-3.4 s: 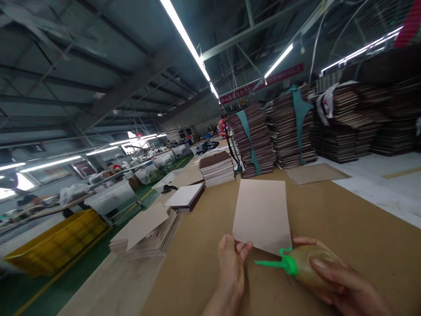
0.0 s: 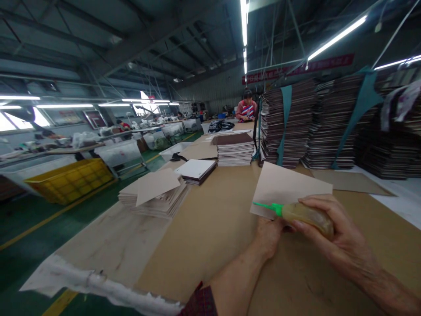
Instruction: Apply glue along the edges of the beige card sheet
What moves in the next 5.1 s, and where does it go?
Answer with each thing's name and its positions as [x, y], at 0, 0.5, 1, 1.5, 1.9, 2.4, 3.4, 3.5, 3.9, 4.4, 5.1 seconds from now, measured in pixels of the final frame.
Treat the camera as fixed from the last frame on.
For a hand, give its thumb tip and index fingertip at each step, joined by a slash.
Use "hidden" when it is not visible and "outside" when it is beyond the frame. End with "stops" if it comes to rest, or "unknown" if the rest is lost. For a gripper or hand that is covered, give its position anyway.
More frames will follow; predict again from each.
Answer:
beige card sheet: [289, 193] [293, 197] [296, 200] [294, 200] [293, 200] [296, 200] [297, 199] stops
glue bottle with green nozzle: [304, 218] [305, 231] [300, 237] [304, 231] [306, 228] [309, 222] [303, 228] [302, 232] [306, 227] [302, 235] [308, 220]
left hand: [297, 215]/[292, 206] [298, 218]/[295, 210] [299, 218]/[296, 214] [302, 222]/[299, 211] [302, 220]/[297, 209] [303, 217]/[299, 210] [302, 218]/[298, 211] [301, 217]/[298, 210] [304, 219]/[301, 208] [298, 217]/[296, 209] [305, 222]/[299, 211]
right hand: [298, 218]/[300, 207] [301, 228]/[297, 218] [307, 234]/[292, 230] [314, 238]/[297, 219] [314, 233]/[297, 216] [318, 232]/[297, 217] [312, 232]/[294, 220] [313, 235]/[292, 222] [309, 232]/[297, 220] [309, 233]/[294, 223] [312, 223]/[298, 213]

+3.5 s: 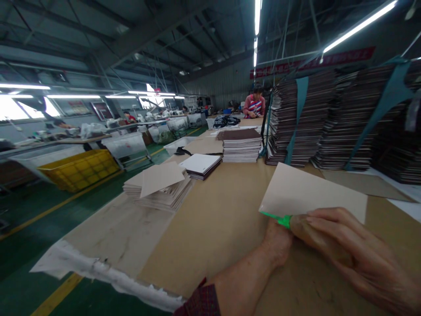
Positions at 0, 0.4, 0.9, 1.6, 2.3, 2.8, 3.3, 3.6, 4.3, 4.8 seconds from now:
beige card sheet: [310, 199] [310, 200] [309, 201] [311, 199] [311, 199] [310, 199] [314, 210] stops
glue bottle with green nozzle: [316, 235] [320, 230] [316, 239] [323, 223] [328, 218] [327, 218] [349, 188] [351, 186] [351, 194] [367, 192]
left hand: [313, 218]/[309, 211] [317, 221]/[312, 209] [309, 219]/[307, 210] [316, 224]/[310, 212] [316, 225]/[309, 213] [316, 223]/[310, 214] [316, 224]/[309, 216] [316, 225]/[310, 219] stops
right hand: [327, 239]/[305, 224] [323, 236]/[310, 222] [322, 237]/[306, 225] [327, 227]/[313, 215] [330, 220]/[318, 208] [330, 218]/[320, 207] [345, 192]/[348, 179] [349, 191]/[349, 178] [348, 194]/[347, 182] [366, 196]/[363, 180]

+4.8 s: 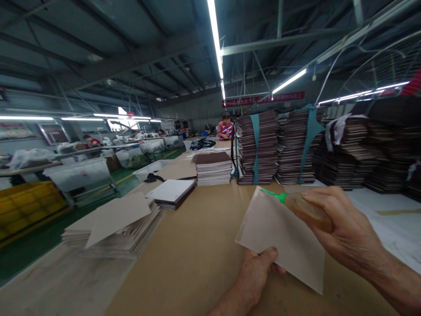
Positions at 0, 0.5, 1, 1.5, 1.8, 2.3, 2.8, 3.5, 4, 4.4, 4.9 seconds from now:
beige card sheet: [279, 233] [279, 232] [280, 232] [282, 233] [280, 231] [277, 230] [274, 229] [273, 227] stops
glue bottle with green nozzle: [306, 210] [321, 217] [334, 226] [335, 225] [350, 234] [356, 237] [374, 248] [380, 250] [383, 262] [385, 265] [386, 268]
left hand: [281, 249]/[277, 241] [280, 248]/[279, 247] [281, 247]/[278, 249] [281, 249]/[279, 259] [282, 248]/[278, 251] [278, 246]/[274, 247] [277, 245]/[271, 244] [276, 242]/[265, 239] [274, 241]/[264, 238] [275, 242]/[263, 237] [273, 240]/[262, 234]
right hand: [306, 213]/[301, 200] [319, 219]/[312, 209] [326, 226]/[322, 215] [336, 228]/[330, 221] [344, 236]/[340, 225] [354, 241]/[350, 230] [364, 246]/[360, 235] [369, 252]/[367, 241] [372, 257]/[368, 246] [372, 262]/[369, 250] [377, 269]/[375, 252]

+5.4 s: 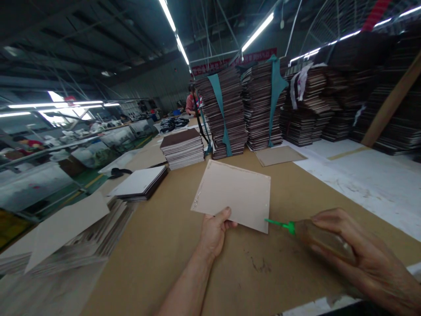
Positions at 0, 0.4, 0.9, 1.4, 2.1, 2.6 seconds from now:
glue bottle with green nozzle: [321, 238] [321, 239] [318, 241] [323, 245] [321, 235] [318, 246]
right hand: [313, 241]/[309, 225] [312, 240]/[307, 224] [314, 246]/[308, 231] [315, 249]/[308, 232] [316, 238]/[310, 221] [315, 254]/[308, 235]

